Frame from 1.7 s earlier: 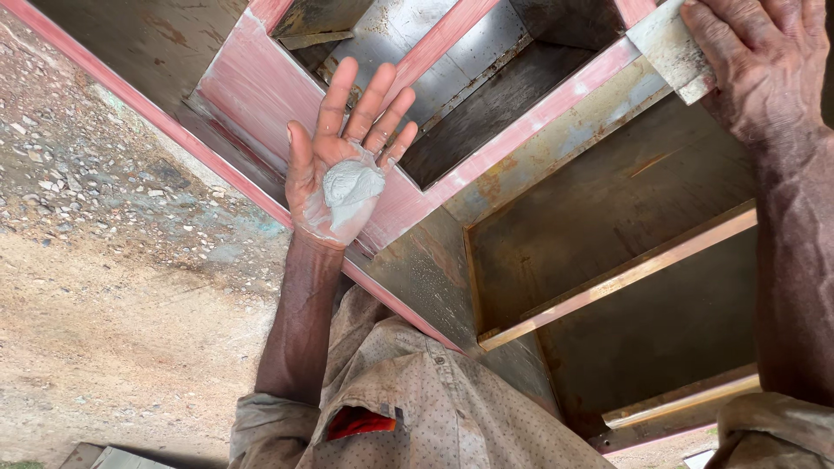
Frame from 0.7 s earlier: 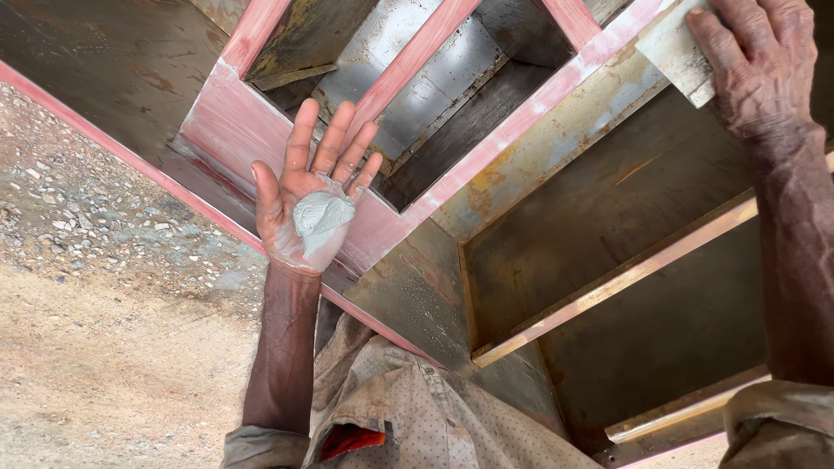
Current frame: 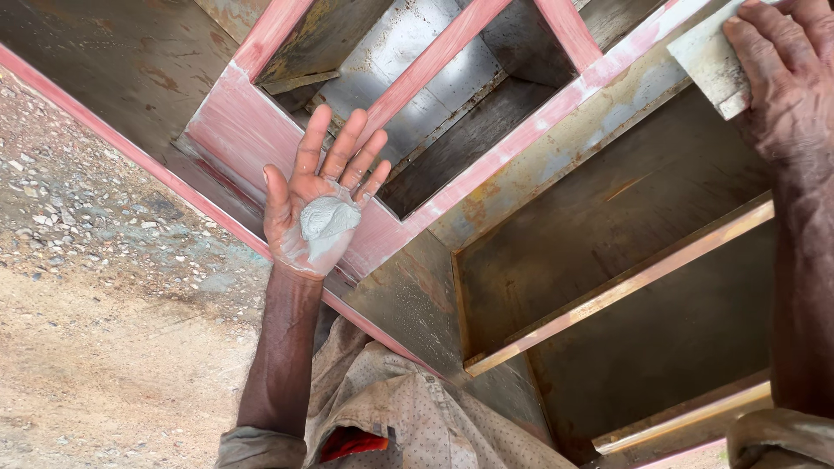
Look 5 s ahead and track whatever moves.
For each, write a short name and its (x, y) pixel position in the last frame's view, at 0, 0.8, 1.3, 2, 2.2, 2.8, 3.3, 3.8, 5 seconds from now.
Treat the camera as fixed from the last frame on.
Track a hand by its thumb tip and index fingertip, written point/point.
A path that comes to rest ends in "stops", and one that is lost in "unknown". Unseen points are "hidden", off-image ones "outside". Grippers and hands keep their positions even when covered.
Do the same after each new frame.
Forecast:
flat metal putty scraper: (717, 59) (710, 46) (683, 41) (775, 41) (758, 20) (755, 26) (745, 13) outside (740, 6)
lump of grey putty: (328, 221) (326, 221) (323, 221) (317, 218) (315, 223) (317, 225) (317, 224) hidden (310, 224)
left hand: (260, 168)/(324, 107) (255, 171)/(319, 106) (252, 172)/(317, 107) (246, 171)/(311, 106) (241, 174)/(306, 109) stops
right hand: (741, 88)/(743, 43) (743, 73)/(740, 25) (738, 59)/(717, 10) (782, 76)/(771, 35) (779, 60)/(792, 3) (783, 58)/(789, 16) (762, 51)/outside (766, 36)/outside (776, 16)/outside

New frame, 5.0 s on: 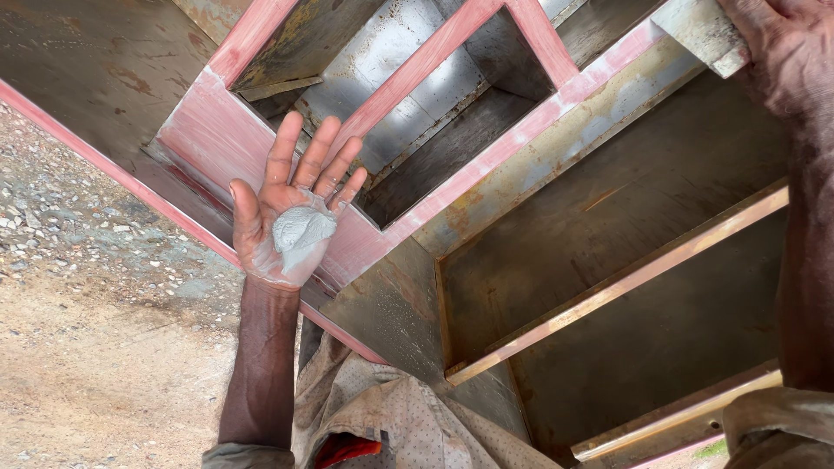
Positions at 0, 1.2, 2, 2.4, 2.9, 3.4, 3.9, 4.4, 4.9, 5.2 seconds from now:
flat metal putty scraper: (704, 29) hidden (516, 332) (627, 236) (598, 277) (591, 211) (644, 215) (786, 163) outside outside
lump of grey putty: (301, 232) (306, 229) (487, 238) (580, 251) (583, 220) (585, 191) (586, 166) (452, 195) (335, 212) (333, 206)
left hand: (227, 187)/(295, 117) (233, 182)/(302, 115) (446, 152)/(518, 125) (606, 179)/(659, 135) (663, 217)/(663, 112) (517, 96)/(574, 72) (601, 83)/(614, 33) (430, 118)/(465, 74) (259, 164)/(310, 111) (256, 153)/(309, 105)

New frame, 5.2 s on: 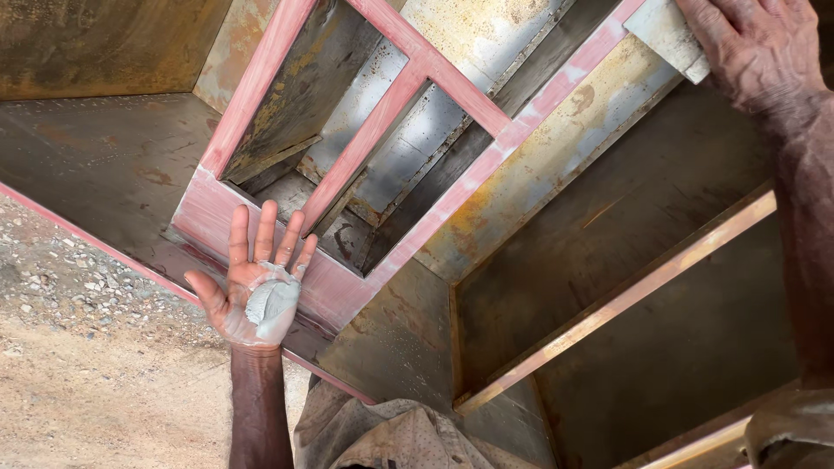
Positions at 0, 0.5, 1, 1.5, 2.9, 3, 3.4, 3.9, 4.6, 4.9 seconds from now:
flat metal putty scraper: (671, 34) (679, 26) (705, 25) (687, 18) (700, 31) (744, 12) outside outside outside outside
right hand: (716, 49)/(695, 15) (718, 48)/(704, 3) (723, 47)/outside (718, 42)/outside (732, 48)/(711, 4) (741, 50)/(722, 5) (751, 29)/outside (755, 17)/outside (744, 5)/outside outside

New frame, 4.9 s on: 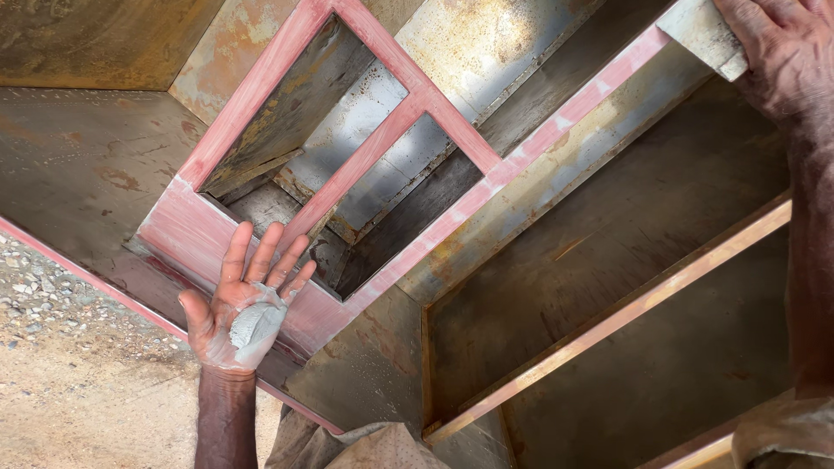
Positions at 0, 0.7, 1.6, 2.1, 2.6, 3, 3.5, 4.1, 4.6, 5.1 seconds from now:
flat metal putty scraper: (706, 34) (735, 41) (727, 35) (755, 15) (747, 15) outside outside outside outside outside
left hand: (176, 299)/(248, 226) (179, 298)/(252, 226) (176, 300)/(250, 224) (174, 302)/(246, 227) (167, 305)/(241, 232) stops
right hand: (737, 62)/(733, 12) (744, 67)/(751, 24) (733, 53)/(723, 5) (771, 46)/outside (772, 37)/outside (768, 22)/outside (765, 14)/outside (780, 2)/outside (782, 5)/outside unknown

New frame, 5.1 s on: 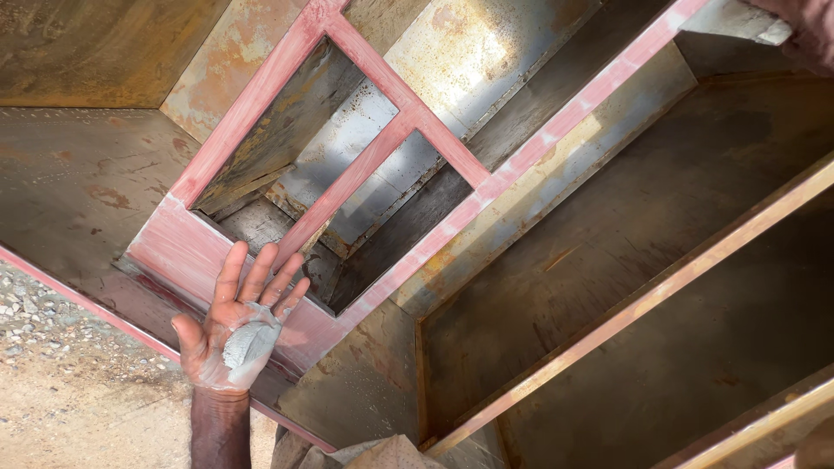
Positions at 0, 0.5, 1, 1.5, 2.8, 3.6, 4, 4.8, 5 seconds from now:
flat metal putty scraper: (738, 27) (757, 20) (759, 10) outside (793, 1) hidden hidden (462, 394) (533, 402)
lump of grey putty: (249, 345) (243, 340) (240, 341) (240, 347) (244, 344) (240, 344) (237, 348) (438, 344) (431, 354)
left hand: (164, 317)/(240, 239) (167, 312)/(243, 241) (161, 313)/(238, 243) (158, 317)/(236, 244) (165, 312)/(242, 244) (165, 311)/(242, 243) (161, 319)/(240, 246) (371, 294)/(412, 232) (372, 302)/(423, 238)

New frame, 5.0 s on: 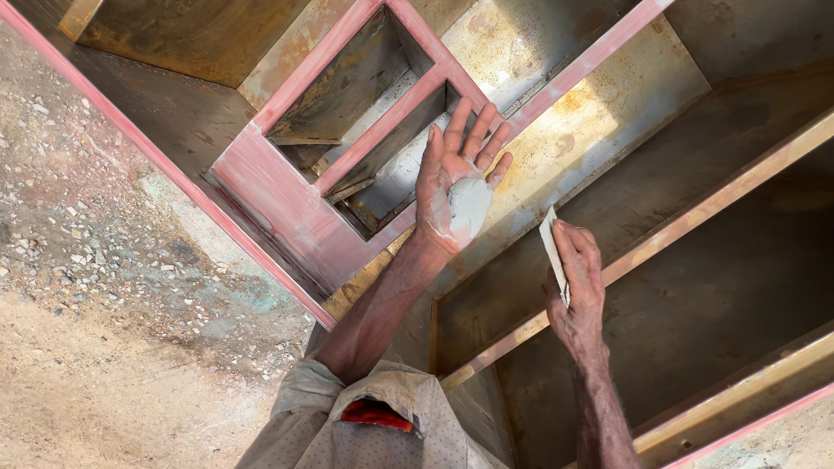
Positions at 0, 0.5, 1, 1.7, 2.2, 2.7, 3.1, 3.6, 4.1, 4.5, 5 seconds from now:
flat metal putty scraper: (555, 255) (541, 201) (493, 155) (656, 16) outside (470, 261) (468, 224) (393, 293) (322, 264) (334, 293) (338, 291)
lump of grey putty: (469, 203) (413, 201) (352, 227) (335, 204) (340, 188) (409, 227) (367, 236) (362, 288) (291, 248) (270, 256) (279, 240)
left hand: (429, 136)/(467, 105) (368, 130)/(423, 105) (318, 168)/(363, 144) (297, 150)/(341, 129) (303, 134)/(349, 115) (355, 163)/(410, 129) (320, 182)/(373, 136) (329, 244)/(343, 167) (177, 242)/(232, 186) (176, 234)/(217, 173) (230, 203)/(245, 147)
right hand: (548, 275)/(547, 230) (551, 228)/(535, 184) (527, 186)/(496, 139) (685, 40)/(671, 8) outside (475, 267)/(477, 243) (460, 239)/(455, 230) (393, 305)/(378, 285) (340, 291)/(311, 257) (369, 307)/(325, 279) (356, 297)/(327, 283)

